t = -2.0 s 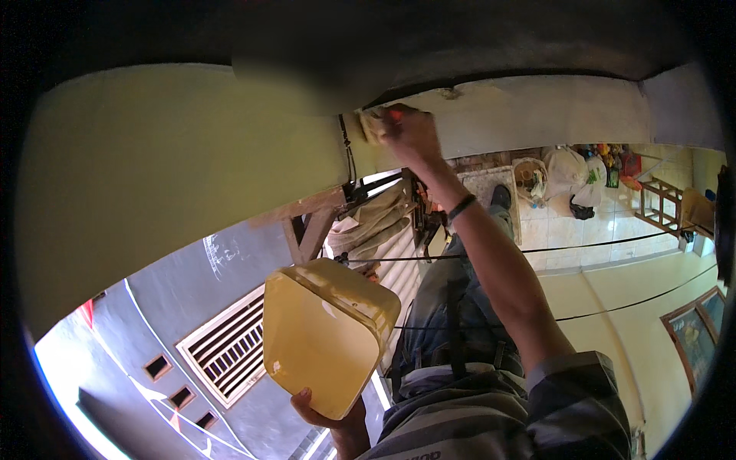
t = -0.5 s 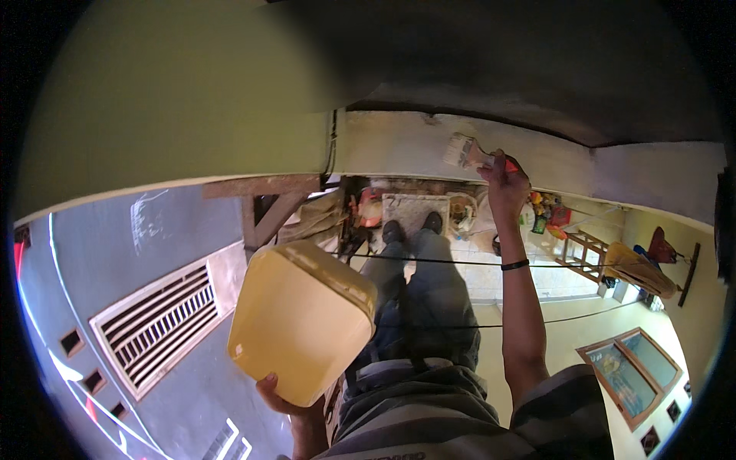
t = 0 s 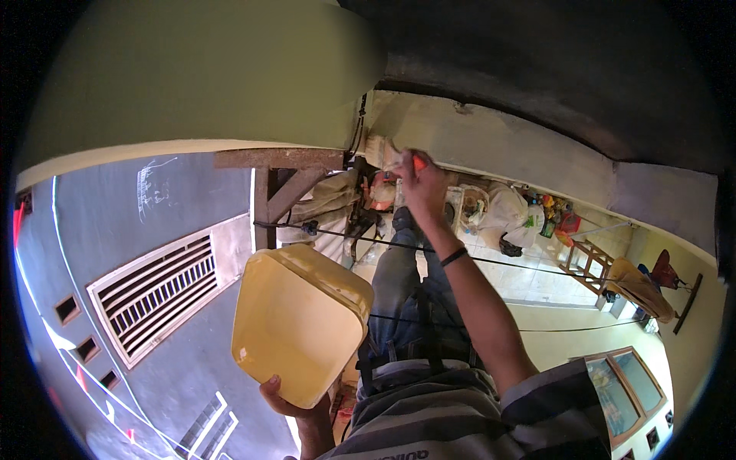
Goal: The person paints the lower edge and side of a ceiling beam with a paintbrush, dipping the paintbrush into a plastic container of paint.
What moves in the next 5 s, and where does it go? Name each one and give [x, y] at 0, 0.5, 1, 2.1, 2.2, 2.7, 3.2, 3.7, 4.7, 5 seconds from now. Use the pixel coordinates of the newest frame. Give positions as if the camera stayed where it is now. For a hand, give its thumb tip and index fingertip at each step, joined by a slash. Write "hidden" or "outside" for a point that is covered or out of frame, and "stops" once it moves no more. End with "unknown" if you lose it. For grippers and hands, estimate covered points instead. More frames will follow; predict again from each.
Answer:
paintbrush with orange handle tip: [394, 158] [401, 160] [479, 172] [560, 154] [502, 137] [501, 119] [517, 144] [518, 138] [621, 180] [540, 179]
yellow plastic paint container: [301, 324] [297, 323] [314, 317] [330, 298] [327, 298] [330, 306] [326, 305] [329, 316] [339, 290] [351, 272]
left hand: [268, 377]/[270, 340] [268, 380]/[268, 339] [279, 377]/[287, 336] [288, 364]/[292, 323] [301, 375]/[287, 336] [321, 372]/[290, 359] [304, 377]/[294, 346] [312, 386]/[290, 357] [333, 356]/[308, 346] [345, 347]/[310, 337]
right hand: [405, 154]/[405, 158] [412, 149]/[412, 158] [493, 176]/[492, 169] [552, 153]/[553, 152] [488, 146]/[490, 141] [524, 115]/[518, 121] [512, 149]/[513, 144] [536, 143]/[533, 139] [622, 180]/[618, 182] [534, 187]/[537, 182]

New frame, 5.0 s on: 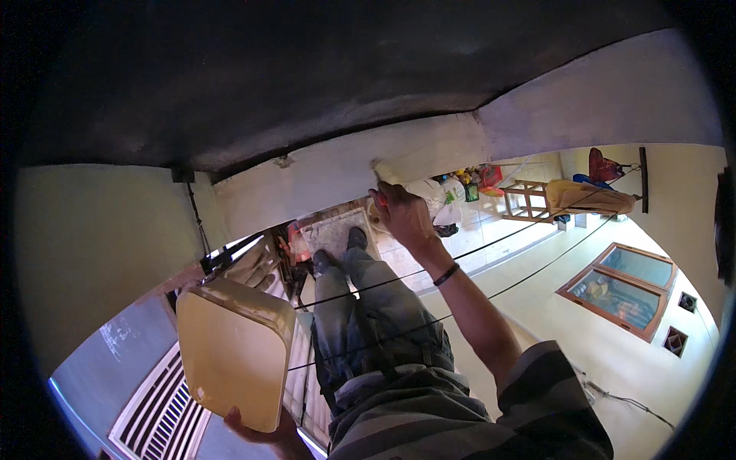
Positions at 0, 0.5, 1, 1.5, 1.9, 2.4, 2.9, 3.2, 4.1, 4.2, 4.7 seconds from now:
paintbrush with orange handle tip: [383, 184] [434, 165] [318, 200] [251, 209] [252, 223] [234, 226] [236, 239] [228, 229] [239, 212] [239, 215] [241, 218]
yellow plastic paint container: [235, 353] [244, 367] [233, 376] [217, 380] [204, 391] [208, 395] [209, 405] [210, 406] [206, 403] [209, 407] [199, 398]
left hand: [258, 408]/[227, 409] [269, 401]/[233, 418] [225, 424]/[221, 398] [214, 429]/[207, 390] [214, 439]/[200, 398] [209, 456]/[198, 410] outside/[197, 416] [217, 453]/[200, 418] [215, 450]/[197, 413] [216, 455]/[198, 419] [199, 456]/[189, 414]
right hand: [380, 194]/[382, 188] [430, 174]/[433, 169] [364, 190]/[354, 190] [256, 200]/[261, 202] [257, 216]/[260, 218] [242, 214]/[247, 220] [240, 241]/[247, 244] [238, 220]/[242, 228] [265, 195]/[264, 201] [266, 196]/[262, 201] [260, 207]/[258, 209]

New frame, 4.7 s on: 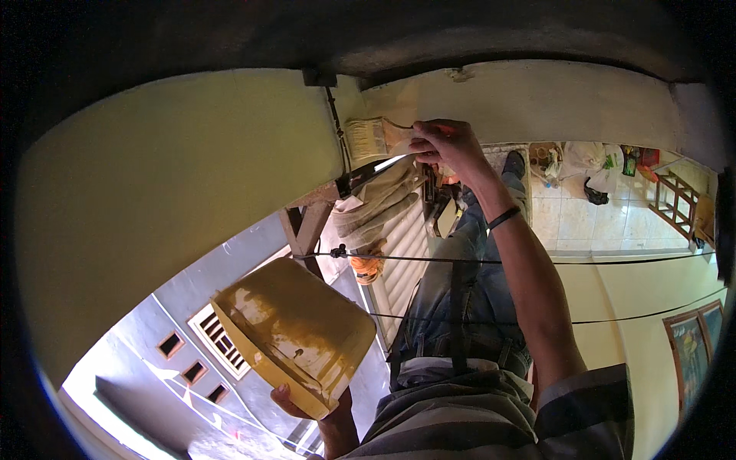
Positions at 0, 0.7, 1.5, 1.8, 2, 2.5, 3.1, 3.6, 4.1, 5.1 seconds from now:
paintbrush with orange handle tip: [394, 136] [394, 147] [399, 120] [388, 113] [384, 105] [392, 90] [393, 119] [412, 170] [329, 116] [347, 115]
yellow plastic paint container: [294, 335] [295, 337] [297, 339] [302, 342] [302, 341] [305, 341] [303, 341] [306, 341] [300, 349] [301, 346]
left hand: [268, 394]/[276, 350] [268, 390]/[275, 347] [274, 393]/[277, 348] [277, 396]/[278, 352] stops
right hand: [422, 127]/[418, 127] [428, 136]/[425, 140] [439, 113]/[433, 115] [425, 99]/[419, 104] [414, 86]/[409, 92] [418, 75]/[415, 81] [403, 110]/[405, 110] [425, 161]/[431, 172] [334, 89]/[354, 98] [350, 89]/[366, 97]

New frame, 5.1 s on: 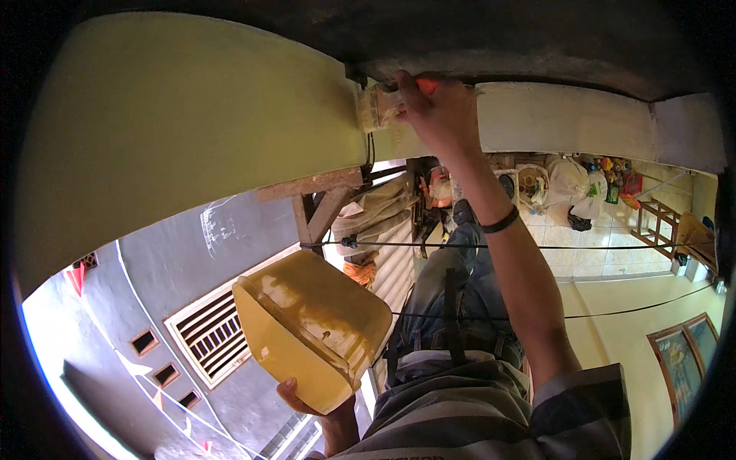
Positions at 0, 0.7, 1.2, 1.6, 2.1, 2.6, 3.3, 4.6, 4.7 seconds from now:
paintbrush with orange handle tip: [388, 105] [381, 154] [399, 144] [390, 151] [414, 144] [402, 139] [392, 100] [603, 165] [655, 232]
yellow plastic paint container: [312, 329] [307, 325] [305, 328] [309, 327] [312, 329] [311, 328] [309, 332] [339, 325] [353, 321]
left hand: [286, 380]/[290, 335] [287, 377]/[288, 330] [285, 382]/[288, 336] [286, 380]/[290, 336] [289, 383]/[293, 333] [287, 383]/[291, 335] [286, 387]/[290, 341] [313, 364]/[321, 341] [328, 358]/[331, 334]
right hand: [397, 82]/[404, 93] [399, 150]/[403, 161] [420, 136]/[418, 152] [403, 133]/[410, 151] [435, 127]/[426, 143] [434, 120]/[426, 131] [407, 86]/[412, 99] [668, 227]/[643, 197] [687, 288]/[675, 258]

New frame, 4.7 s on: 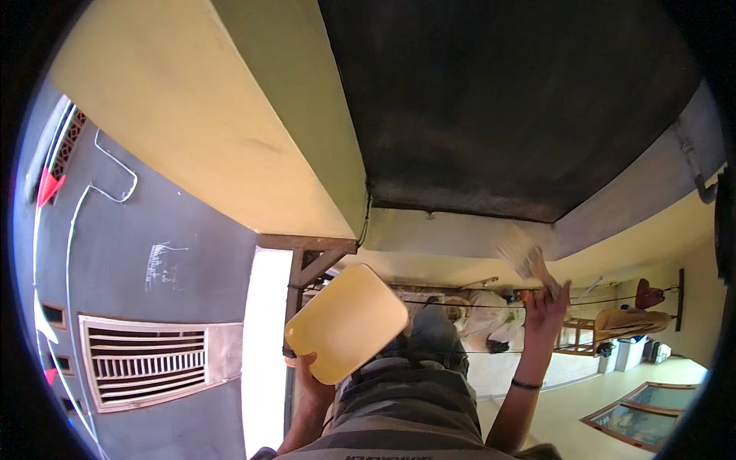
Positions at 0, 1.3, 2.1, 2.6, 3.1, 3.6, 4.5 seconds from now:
paintbrush with orange handle tip: [536, 266] [582, 259] [595, 291] [636, 281] [692, 224] [709, 220] [678, 206]
yellow plastic paint container: [346, 323] [461, 284] [552, 291] [588, 267] [646, 222] [659, 204] [645, 181]
left hand: [318, 353]/[322, 336] [433, 306]/[428, 277] [525, 305]/[515, 261] [563, 274]/[547, 241] [639, 207]/[609, 193] [654, 191]/[626, 175] [638, 177]/[610, 163]
right hand: [568, 285]/[555, 277] [617, 270]/[600, 263] [616, 276]/[609, 293] [654, 277]/[644, 282] unknown

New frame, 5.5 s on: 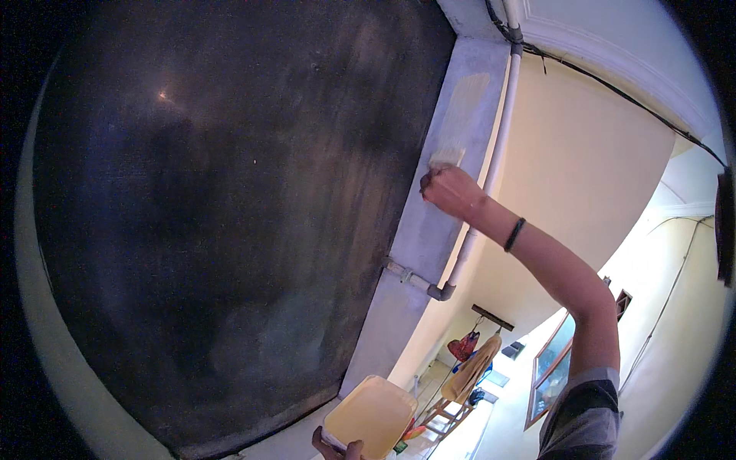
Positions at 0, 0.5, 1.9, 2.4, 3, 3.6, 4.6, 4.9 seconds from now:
paintbrush with orange handle tip: [443, 167] [463, 105] [465, 127] [468, 129] [450, 131] [490, 64] [441, 223] [491, 76]
yellow plastic paint container: [369, 419] [352, 421] [346, 421] [344, 419] [342, 405] [343, 413] [348, 426] [343, 426]
left hand: [359, 441]/[322, 426] [342, 448]/[304, 436] [329, 452]/[300, 442] [333, 451]/[301, 443] [330, 444]/[296, 433] [333, 451]/[297, 440] outside/[299, 451] [325, 456]/[298, 442]
right hand: [434, 185]/[440, 182] [451, 85]/[469, 85] [457, 147]/[461, 145] [459, 110]/[478, 112] [452, 150]/[457, 148] [478, 72]/[489, 74] [440, 204]/[453, 206] [482, 78]/[494, 82]

